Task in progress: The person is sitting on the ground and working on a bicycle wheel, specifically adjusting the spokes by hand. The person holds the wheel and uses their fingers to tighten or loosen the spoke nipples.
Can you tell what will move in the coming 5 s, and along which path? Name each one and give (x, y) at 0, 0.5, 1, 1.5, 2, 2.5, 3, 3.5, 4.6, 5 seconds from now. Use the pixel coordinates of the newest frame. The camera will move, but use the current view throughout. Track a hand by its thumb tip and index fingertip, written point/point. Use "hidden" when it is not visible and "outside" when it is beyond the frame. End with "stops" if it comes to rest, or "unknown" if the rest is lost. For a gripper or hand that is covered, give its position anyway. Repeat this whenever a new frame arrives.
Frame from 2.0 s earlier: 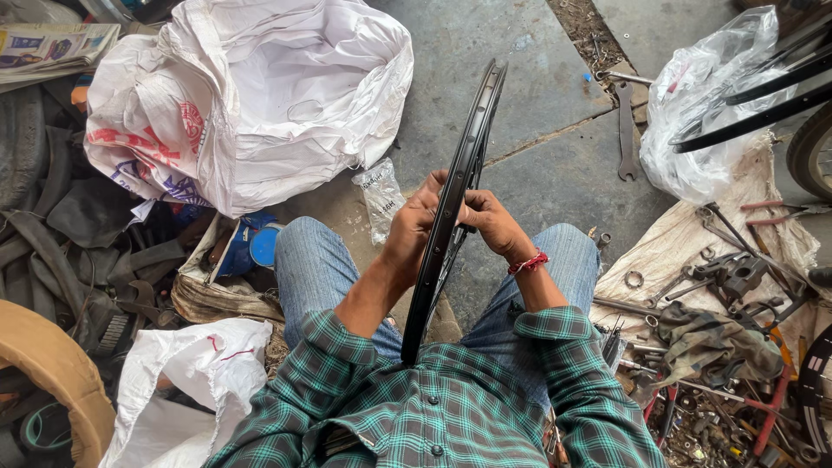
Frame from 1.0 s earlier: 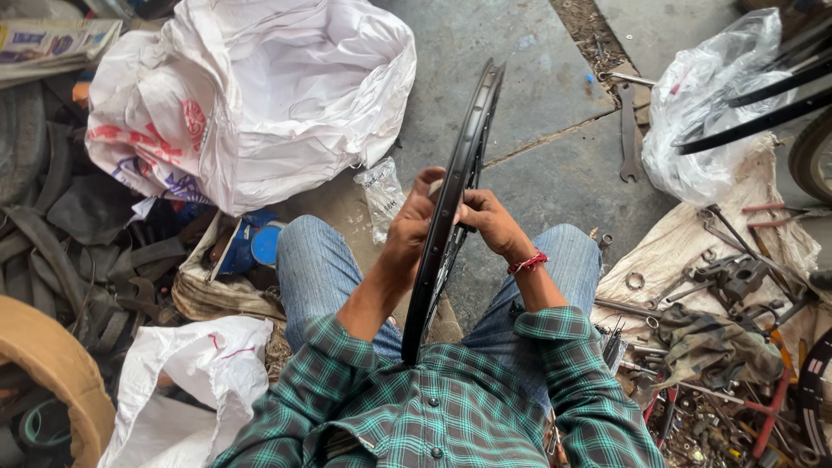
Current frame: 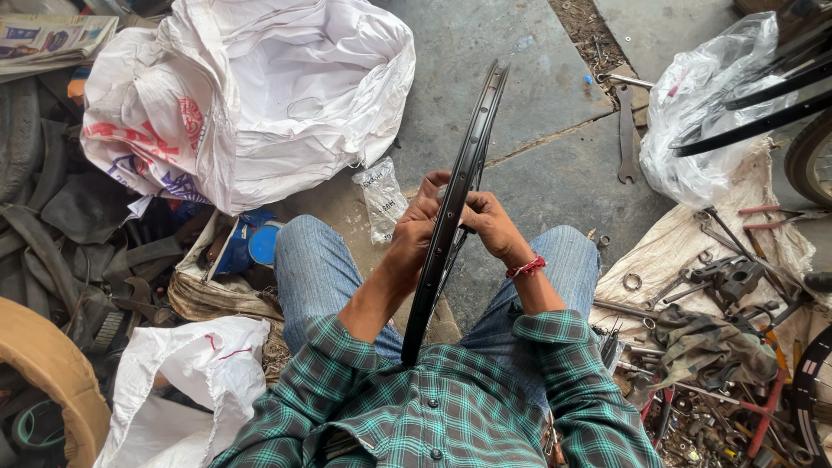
left hand: (456, 207)/(465, 213) (462, 215)/(467, 227) (452, 205)/(456, 221) (447, 205)/(454, 178) (451, 200)/(456, 210) (453, 198)/(461, 212) (449, 220)/(447, 183) (451, 214)/(453, 206) (441, 214)/(459, 215) (448, 214)/(460, 220)

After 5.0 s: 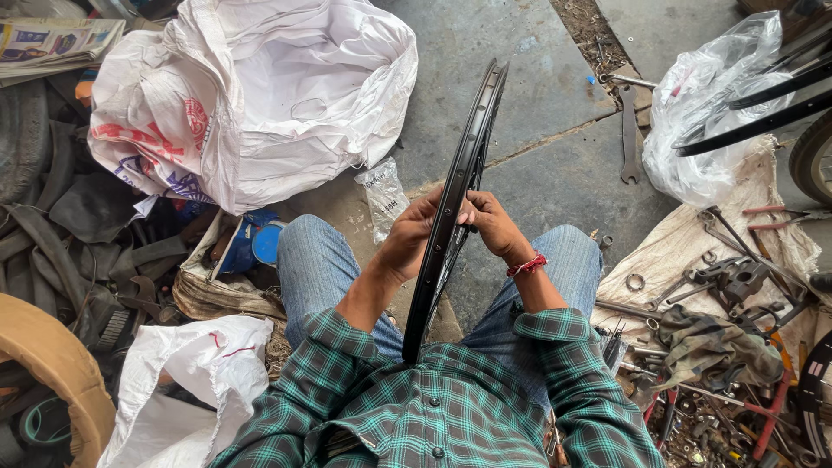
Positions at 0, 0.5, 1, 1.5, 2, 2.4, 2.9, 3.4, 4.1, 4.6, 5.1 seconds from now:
black spoked bicycle wheel: (451, 211) (448, 211) (450, 208) (451, 209) (450, 208) (448, 208) (446, 196) (448, 189) stops
left hand: (448, 215)/(460, 221) (453, 214)/(457, 222) (460, 215)/(462, 209) (460, 211)/(460, 211) (456, 209)/(460, 212) (449, 211)/(459, 214) (456, 238)/(424, 150) (465, 243)/(430, 148) (455, 231)/(445, 142) (438, 181)/(454, 103) (453, 187)/(432, 95)
right hand: (455, 210)/(448, 213) (457, 211)/(448, 214) (454, 211)/(448, 211) (458, 208)/(446, 207) (462, 210)/(444, 206) (461, 208)/(442, 205) (440, 199)/(446, 181) (439, 195)/(445, 187) (436, 186)/(435, 167) (451, 139)/(444, 132) (442, 140)/(443, 124)

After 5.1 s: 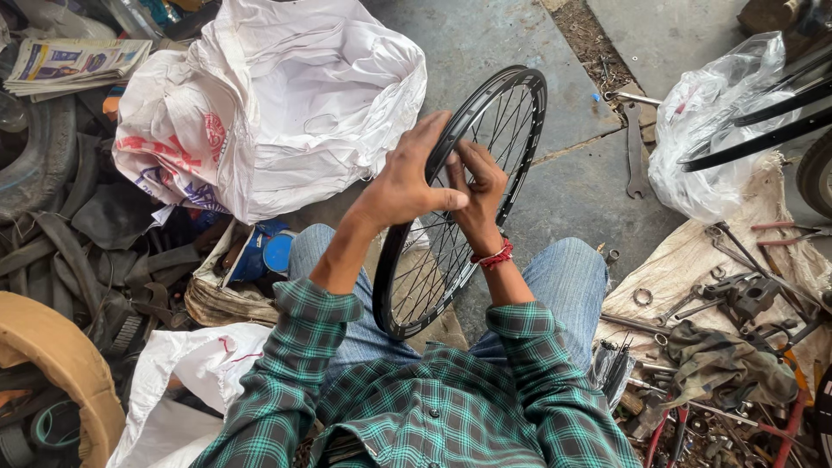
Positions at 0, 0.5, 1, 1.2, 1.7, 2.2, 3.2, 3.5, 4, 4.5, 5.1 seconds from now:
black spoked bicycle wheel: (460, 203) (466, 206) (466, 206) (470, 203) (462, 200) (460, 200) (454, 199) (456, 199) (444, 217) (447, 238) (449, 210)
left hand: (459, 202)/(441, 114) (475, 212)/(465, 121) (478, 216)/(464, 121) (475, 216)/(466, 121) (462, 200)/(455, 116) (462, 202)/(452, 114) (451, 198)/(439, 110) (452, 202)/(439, 113) (444, 211)/(437, 125) (453, 228)/(436, 141) (444, 207)/(433, 122)
right hand: (450, 157)/(452, 142) (465, 161)/(472, 144) (467, 162)/(473, 151) (468, 151)/(475, 151) (457, 151)/(450, 145) (452, 153)/(446, 145) (435, 148)/(438, 131) (439, 146)/(443, 137) (438, 153)/(441, 151) (443, 168)/(450, 166) (437, 159)/(439, 145)

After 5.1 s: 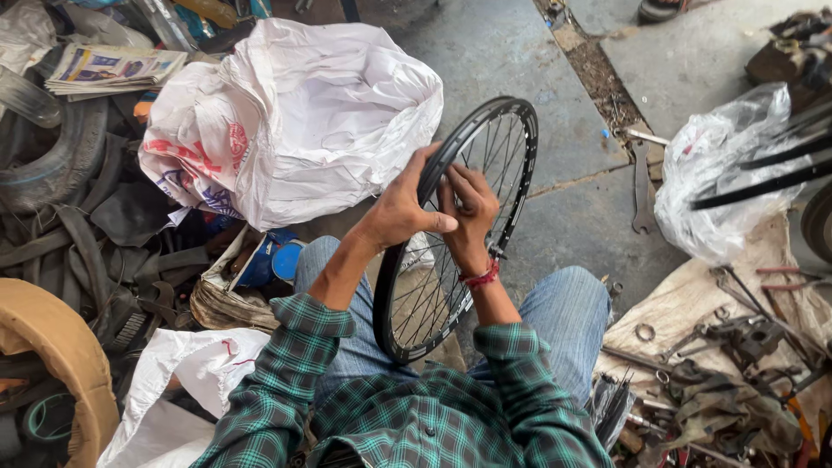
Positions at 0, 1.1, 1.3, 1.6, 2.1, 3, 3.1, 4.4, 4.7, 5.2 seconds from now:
black spoked bicycle wheel: (455, 230) (465, 220) (465, 221) (463, 221) (468, 219) (462, 218) (463, 220) (472, 214) stops
left hand: (451, 228)/(445, 146) (457, 220)/(445, 140) (459, 224)/(446, 140) (458, 227)/(447, 141) (449, 188)/(454, 140) (437, 165)/(443, 137) (440, 165)/(447, 139) (453, 169)/(458, 138) stops
right hand: (446, 181)/(449, 168) (450, 174)/(444, 174) (451, 175)/(444, 174) (448, 175)/(444, 171) (455, 178)/(464, 168) (430, 198)/(433, 186) (433, 193)/(439, 185) (443, 191)/(451, 191) (439, 194)/(431, 194) (442, 193)/(434, 195)

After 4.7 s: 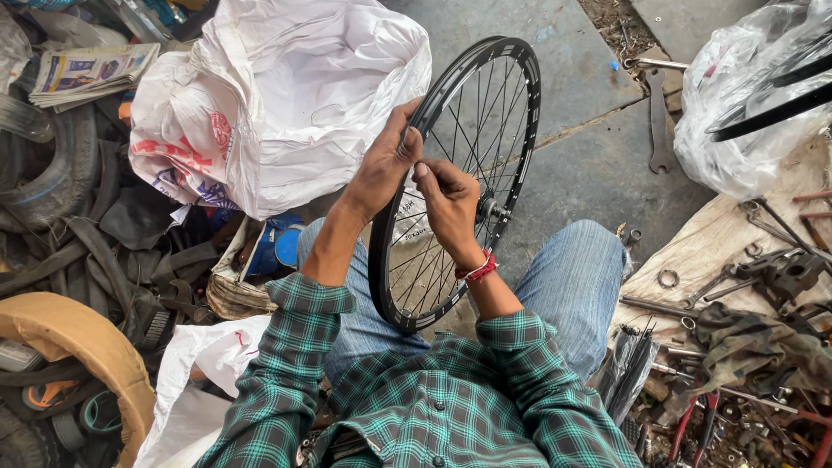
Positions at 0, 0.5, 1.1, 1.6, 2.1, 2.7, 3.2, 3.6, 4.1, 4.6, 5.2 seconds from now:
right hand: (421, 168)/(413, 170) (424, 167)/(416, 170) (423, 167)/(414, 171) (418, 164)/(418, 153) (414, 164)/(412, 153) (420, 160)/(428, 158) (422, 166)/(413, 167) (421, 165)/(413, 165) (417, 158)/(425, 155) (412, 163)/(417, 153) (404, 190)/(409, 182)

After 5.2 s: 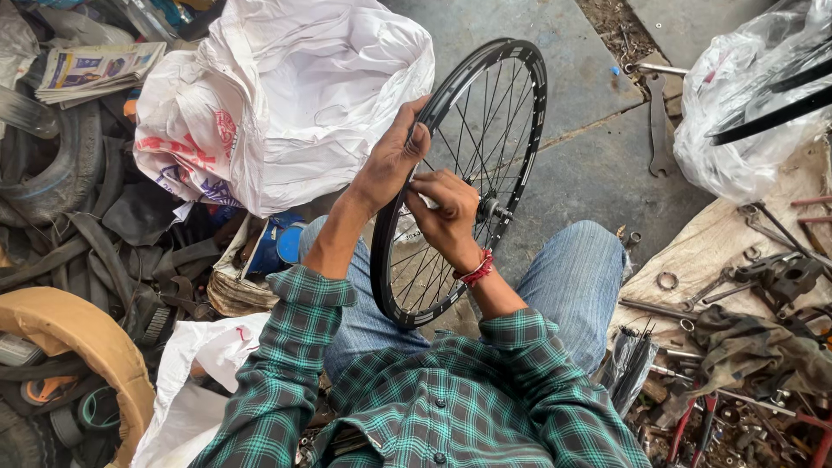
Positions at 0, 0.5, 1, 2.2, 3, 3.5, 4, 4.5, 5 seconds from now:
black spoked bicycle wheel: (459, 183) (454, 185) (455, 184) (467, 182) (464, 183) (463, 181) (465, 179) (463, 175) (472, 172)
left hand: (424, 131)/(432, 99) (424, 131)/(429, 100) (422, 128)/(428, 96) (437, 133)/(449, 98) (434, 133)/(442, 97) (427, 128)/(441, 98) (428, 126)/(443, 95) (430, 109)/(433, 83) (439, 110)/(447, 81)
right hand: (408, 191)/(412, 184) (406, 196)/(411, 185) (403, 192)/(402, 189) (419, 193)/(424, 175) (413, 192)/(420, 187) (409, 191)/(409, 192) (410, 190)/(407, 188) (404, 170)/(403, 171) (412, 173)/(416, 166)

